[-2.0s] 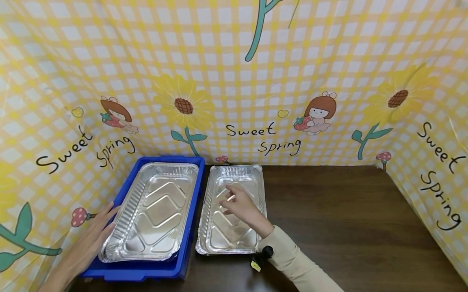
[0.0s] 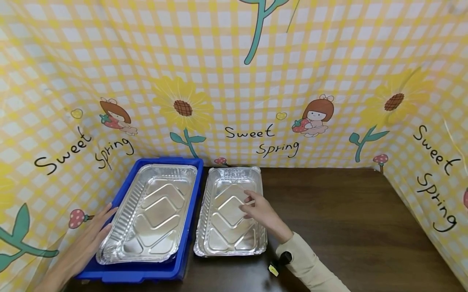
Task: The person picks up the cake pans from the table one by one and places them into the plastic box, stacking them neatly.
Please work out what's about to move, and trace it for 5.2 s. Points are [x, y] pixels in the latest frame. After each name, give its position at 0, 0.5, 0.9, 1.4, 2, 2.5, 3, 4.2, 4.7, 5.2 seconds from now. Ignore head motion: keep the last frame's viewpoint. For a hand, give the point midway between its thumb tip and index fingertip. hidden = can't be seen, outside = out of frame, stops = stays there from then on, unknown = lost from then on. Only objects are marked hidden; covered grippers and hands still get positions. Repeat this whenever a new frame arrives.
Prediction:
right hand: [234, 198] [240, 198] [245, 199] [251, 200] [256, 203] stops

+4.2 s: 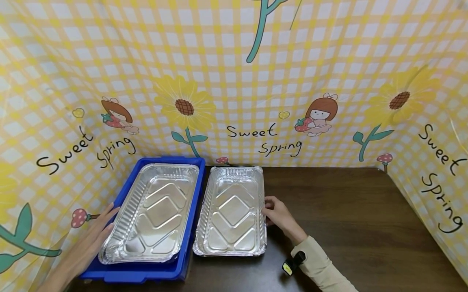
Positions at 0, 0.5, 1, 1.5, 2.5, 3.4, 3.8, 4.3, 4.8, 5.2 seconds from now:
aluminum foil cake pan: [233, 210] [234, 209] [233, 208] [235, 207] [233, 200] [224, 198] [220, 196] [209, 197] [202, 194] [196, 195]
right hand: [254, 205] [255, 204] [255, 204] [257, 204] [256, 197] [249, 194] [245, 192] [236, 190] [228, 187] [222, 186]

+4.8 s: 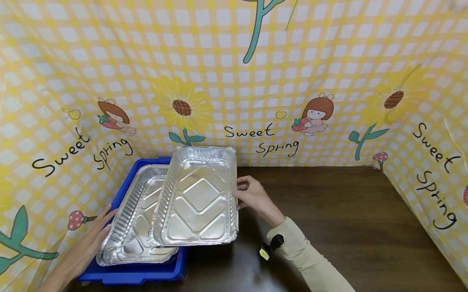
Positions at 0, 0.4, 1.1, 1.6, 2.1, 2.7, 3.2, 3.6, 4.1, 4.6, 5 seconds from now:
aluminum foil cake pan: [200, 195] [194, 195] [186, 197] [181, 196] [177, 197] [170, 198] [160, 199] [158, 198] [156, 199] [155, 200] [153, 205]
right hand: [226, 187] [220, 186] [212, 188] [206, 188] [201, 189] [194, 190] [187, 191] [185, 190] [183, 191] [181, 191] [178, 194]

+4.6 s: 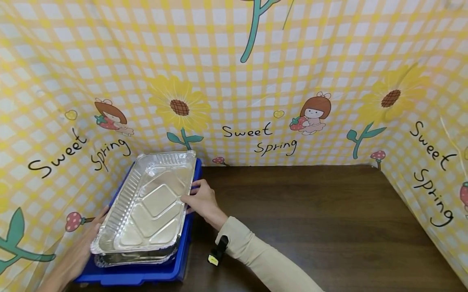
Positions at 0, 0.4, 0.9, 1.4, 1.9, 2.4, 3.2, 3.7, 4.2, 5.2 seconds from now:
aluminum foil cake pan: [153, 200] [151, 206] [150, 209] [150, 209] [149, 210] [153, 213] stops
left hand: [101, 216] [102, 215] [103, 215] [103, 215] [104, 215] [104, 215] [108, 216] [108, 213] [113, 206] unknown
right hand: [179, 192] [176, 195] [174, 197] [173, 199] [171, 201] [173, 201] [184, 194] [192, 194] [201, 192] unknown

